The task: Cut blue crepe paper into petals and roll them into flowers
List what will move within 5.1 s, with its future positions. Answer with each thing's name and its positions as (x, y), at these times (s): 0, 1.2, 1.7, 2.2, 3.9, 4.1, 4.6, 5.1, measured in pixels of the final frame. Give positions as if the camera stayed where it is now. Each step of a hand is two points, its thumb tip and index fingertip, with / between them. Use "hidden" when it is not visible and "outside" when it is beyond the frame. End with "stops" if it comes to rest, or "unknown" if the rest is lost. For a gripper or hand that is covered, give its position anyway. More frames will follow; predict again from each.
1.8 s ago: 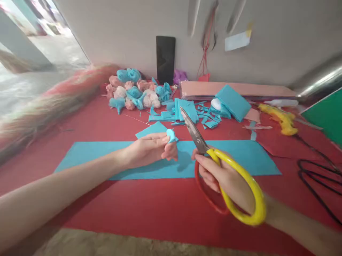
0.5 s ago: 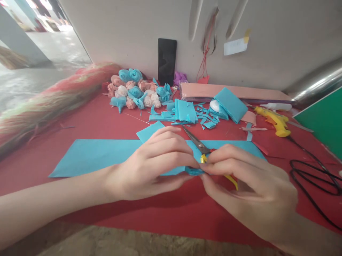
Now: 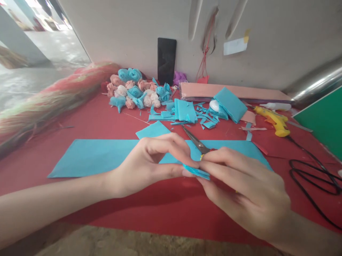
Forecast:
small folded blue crepe paper piece: (196, 171) (202, 188) (205, 192) (202, 189) (206, 188) (202, 189) (202, 186) (197, 168)
left hand: (195, 175)/(199, 174) (201, 198)/(209, 209) unknown
right hand: (205, 174)/(197, 172) (210, 189)/(203, 195) (214, 190)/(208, 197) (213, 188)/(208, 199) (204, 186)/(205, 198) (206, 185)/(208, 196) (205, 185)/(211, 200) (192, 194)/(194, 178)

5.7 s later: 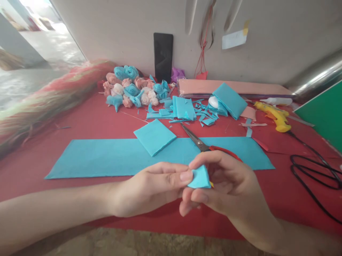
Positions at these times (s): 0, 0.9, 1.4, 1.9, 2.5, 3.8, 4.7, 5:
scissors with red and yellow handles: (203, 147) (203, 147) (203, 147) (203, 147) (203, 147) hidden (208, 160) (209, 157)
small folded blue crepe paper piece: (199, 178) (194, 185) (189, 182) (187, 188) (175, 165) (148, 167) (144, 156) (144, 156)
left hand: (195, 173)/(186, 205) (191, 196)/(193, 203) (191, 193)/(188, 193) (185, 187)/(185, 192) (174, 170)/(185, 171) (142, 171)/(157, 173) (138, 159)/(151, 159) (139, 157)/(152, 158)
right hand: (188, 199)/(192, 174) (200, 191)/(209, 196) (200, 182)/(207, 192) (199, 188)/(199, 193) (224, 164)/(206, 148) unknown

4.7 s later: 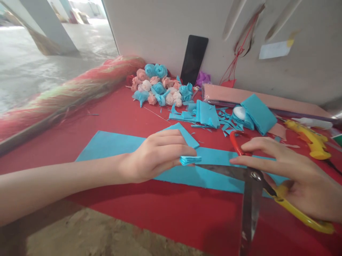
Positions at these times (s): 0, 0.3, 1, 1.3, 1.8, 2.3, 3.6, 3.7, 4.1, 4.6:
scissors with red and yellow handles: (258, 178) (259, 175) (264, 174) (264, 175) (268, 176) (264, 174) (265, 174) (266, 174) stops
right hand: (276, 174)/(234, 165) (278, 171)/(238, 163) (280, 170)/(241, 161) (274, 171)/(244, 163) (278, 170)/(244, 162) (276, 170)/(244, 161) (277, 170)/(245, 162) (276, 168)/(245, 161) (279, 168)/(246, 161) (278, 166)/(247, 159)

